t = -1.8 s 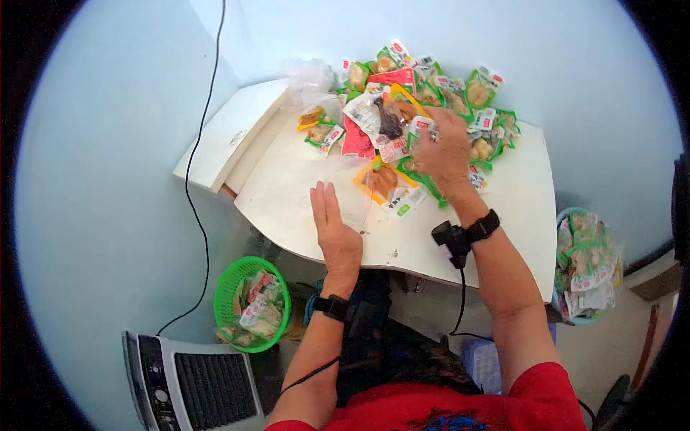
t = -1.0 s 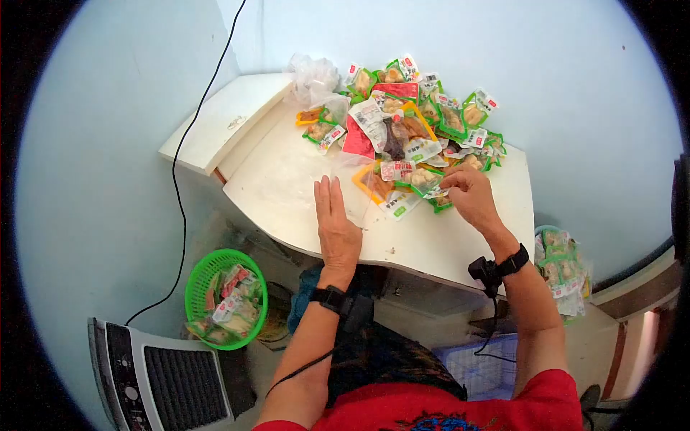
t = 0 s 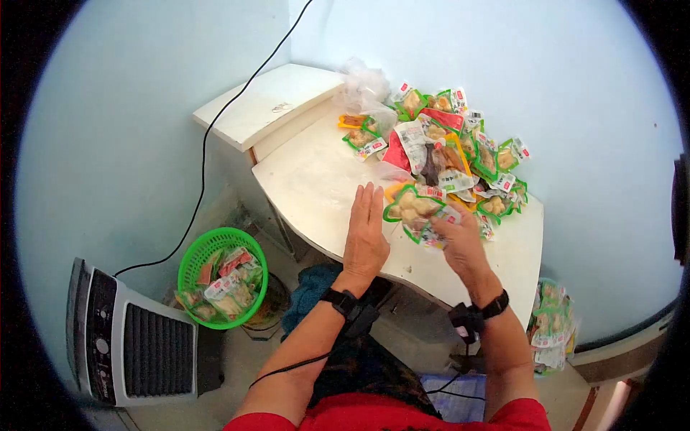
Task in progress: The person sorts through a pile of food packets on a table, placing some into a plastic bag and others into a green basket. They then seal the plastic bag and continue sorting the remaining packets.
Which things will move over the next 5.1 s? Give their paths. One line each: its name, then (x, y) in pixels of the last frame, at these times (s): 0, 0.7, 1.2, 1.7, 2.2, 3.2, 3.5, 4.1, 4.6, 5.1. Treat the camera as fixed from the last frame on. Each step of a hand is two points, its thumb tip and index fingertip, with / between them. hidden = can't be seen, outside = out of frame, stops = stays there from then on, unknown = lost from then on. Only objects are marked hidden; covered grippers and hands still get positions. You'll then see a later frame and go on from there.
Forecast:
green-edged snack packet: (420, 210) (336, 185) (324, 191) (324, 191) (324, 191) (324, 191) (324, 191) (324, 191) (320, 183) (314, 182)
green-edged snack packet: (466, 227) (466, 227) (466, 227) (466, 227) (462, 243) (409, 218) (370, 190) (349, 166) (347, 167) (341, 167)
left hand: (372, 229)/(379, 189) (379, 228)/(383, 189) (382, 224)/(380, 189) (372, 229)/(380, 189) (371, 229)/(379, 188) (374, 229)/(382, 188) (377, 227)/(383, 188) (389, 224)/(385, 188) stops
right hand: (432, 221)/(432, 200) (380, 188)/(366, 185) (365, 177)/(347, 179) (450, 214)/(443, 201) (472, 249)/(475, 237) (426, 222)/(421, 210) (396, 198)/(391, 189) (377, 178)/(364, 173) (376, 178)/(357, 176) (380, 181)/(360, 178)

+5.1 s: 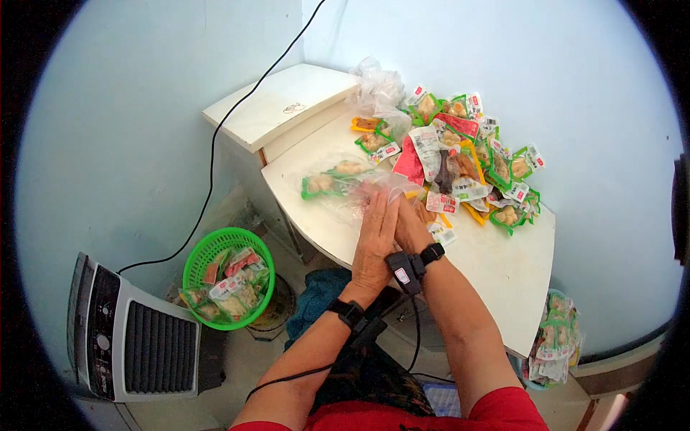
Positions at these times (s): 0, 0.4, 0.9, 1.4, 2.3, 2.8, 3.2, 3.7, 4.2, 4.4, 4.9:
clear zip bag with red seal: (359, 189) (357, 189) (349, 187) stops
left hand: (400, 233)/(397, 196) (398, 236)/(395, 195) (395, 232)/(390, 195) (385, 228)/(379, 193) (385, 228)/(376, 193) (384, 230)/(375, 195) (386, 228)/(377, 194) (392, 231)/(389, 198) (391, 232)/(390, 204) (390, 231)/(389, 203) (391, 230)/(386, 199)
right hand: (393, 188)/(372, 183) (377, 179)/(358, 188) (360, 210)/(350, 198) (343, 202)/(338, 188) (344, 209)/(335, 196) (346, 211)/(336, 201) (368, 207)/(369, 202) (364, 219)/(363, 204) (343, 208)/(342, 190) (342, 207)/(341, 186) (351, 221)/(350, 204)

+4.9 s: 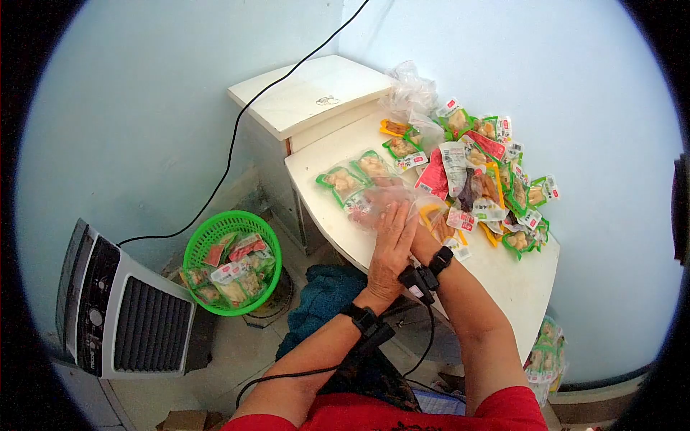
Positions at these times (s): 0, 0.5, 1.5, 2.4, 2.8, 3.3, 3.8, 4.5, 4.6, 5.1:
clear packet of dark meat with red label: (467, 195) (467, 195) (466, 196) (448, 255) (395, 210) (357, 191) (361, 196) (371, 180) stops
left hand: (415, 242)/(417, 212) (405, 244)/(420, 213) (402, 249)/(417, 216) (405, 250)/(419, 216) (409, 251)/(419, 216) (423, 255)/(418, 220) (421, 252)/(417, 217) (420, 248)/(417, 217) (419, 248)/(416, 216) (413, 246)/(416, 217)
right hand: (372, 225)/(373, 207) (384, 221)/(383, 208) (463, 214)/(476, 215) (468, 261)/(465, 256) (421, 222)/(413, 215) (404, 208)/(396, 202) (407, 208)/(397, 201) (406, 202)/(392, 188) (400, 202)/(389, 192) (465, 224)/(460, 216)

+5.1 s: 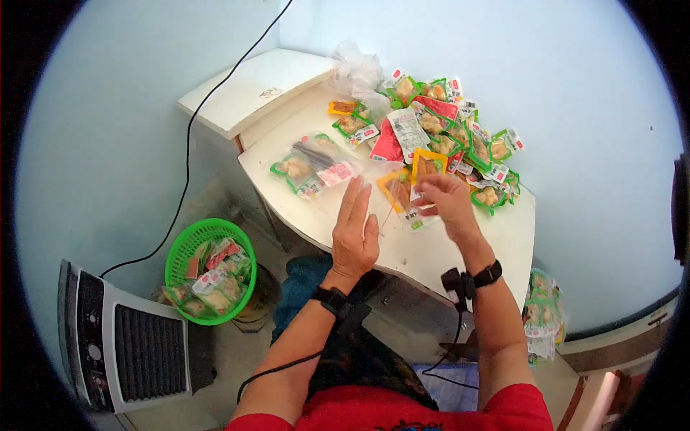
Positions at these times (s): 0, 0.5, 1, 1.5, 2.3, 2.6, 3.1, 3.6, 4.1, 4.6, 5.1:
clear packet of dark meat with red label: (321, 161) (321, 161) (321, 161) (321, 161) (321, 161) (321, 161) (321, 161) (321, 161) (321, 161) (321, 161) (336, 180)
orange-edged snack packet: (428, 172) (429, 180) (437, 182) (450, 178) (347, 186) (316, 170) (294, 166) (300, 167) stops
clear zip bag with red seal: (331, 179) (340, 177) (346, 178) (333, 177) (320, 176) (319, 172) (317, 170) (326, 173) (334, 177) (335, 184) (340, 194)
left hand: (371, 217)/(367, 187) (373, 215)/(369, 184) (374, 217)/(370, 185) (375, 219)/(369, 185) (387, 226)/(369, 188) (386, 226)/(369, 187) (369, 216)/(368, 188) (373, 218)/(373, 186) (361, 243)/(360, 221) (337, 253)/(343, 244) (306, 243)/(313, 233)
right hand: (423, 186)/(417, 180) (424, 204)/(447, 173) (445, 191)/(446, 183) (469, 190)/(472, 176) (384, 192)/(379, 177) (363, 171)/(355, 171) (326, 173)/(318, 158) (359, 187)/(354, 186) (395, 180)/(407, 158) (410, 182)/(400, 171) (400, 203)/(397, 194)

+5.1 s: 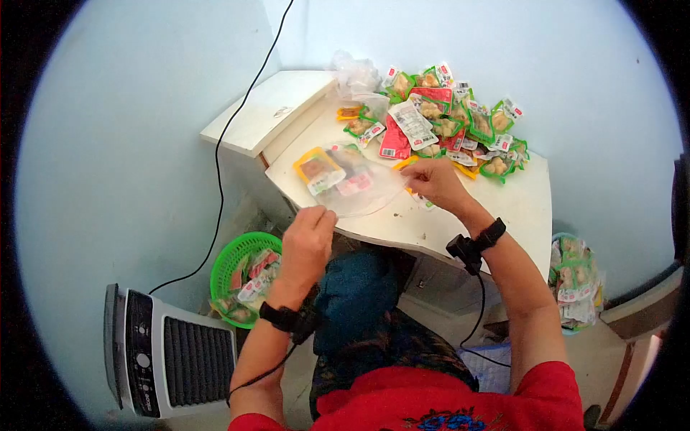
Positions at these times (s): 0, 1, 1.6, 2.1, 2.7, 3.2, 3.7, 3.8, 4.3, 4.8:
orange-edged snack packet: (319, 170) (323, 369) (325, 372) (322, 370) hidden hidden (326, 375) (329, 375) (326, 376) (321, 375)
clear zip bag with red seal: (353, 183) (329, 379) (335, 381) (333, 381) (353, 388) (354, 391) (334, 392) (339, 390) (341, 392) (327, 392)
left hand: (328, 226)/(333, 217) (258, 372)/(253, 360) (256, 379)/(250, 374) (246, 368)/(236, 361) (354, 373)/(349, 371) (344, 377)/(338, 378) (274, 390)/(265, 388) (277, 389)/(269, 390) (282, 391)/(268, 389) (251, 371)/(244, 372)
right hand: (408, 184)/(405, 176) (389, 335)/(388, 336) (399, 340)/(397, 341) (401, 339)/(396, 342) (399, 350)/(394, 354) (376, 368)/(367, 361) (394, 361)/(382, 363) (397, 360)/(386, 362) (399, 364)/(389, 365) (393, 366)/(382, 366)

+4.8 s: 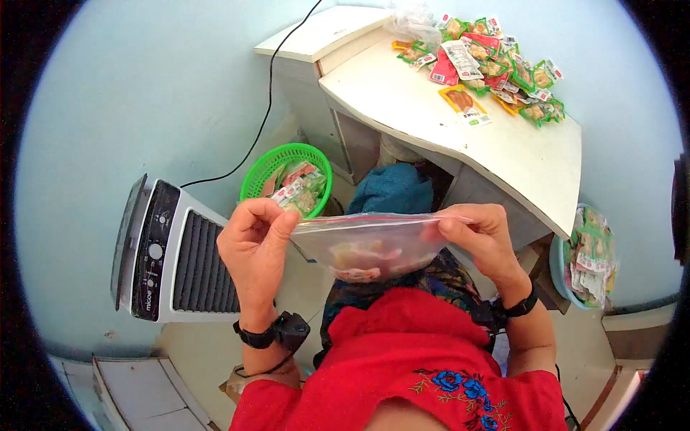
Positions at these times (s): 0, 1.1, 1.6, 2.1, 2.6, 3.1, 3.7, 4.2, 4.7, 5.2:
green-edged snack packet: hidden hidden hidden hidden (337, 210) (312, 188) hidden hidden hidden hidden
green-edged snack packet: hidden hidden hidden hidden (390, 211) (354, 202) hidden hidden hidden hidden
clear packet of dark meat with red label: hidden hidden (365, 284) (362, 279) (364, 211) (334, 191) hidden hidden hidden hidden
orange-edged snack packet: (354, 254) hidden hidden hidden (333, 243) (300, 210) hidden hidden hidden hidden
clear zip bag with red seal: (369, 246) (389, 249) (380, 272) (377, 273) (360, 208) (328, 192) (266, 165) (266, 175) (269, 177) (273, 140)
left hand: (290, 214)/(281, 215) (369, 228)/(362, 223) (377, 256)/(375, 250) (374, 252)/(376, 249) (300, 213)/(340, 204) (319, 200)/(323, 190) (266, 171)/(264, 171) (263, 168)/(259, 178) (253, 180)/(261, 174) (337, 81)/(344, 84)
right hand: (442, 223)/(428, 228) (405, 288)/(384, 271) (416, 292)/(407, 268) (411, 272)/(402, 257) (390, 195)/(382, 193) (358, 191)/(355, 190) (366, 198)/(362, 183) (367, 193)/(361, 184) (365, 192)/(362, 183) (382, 172)/(376, 159)

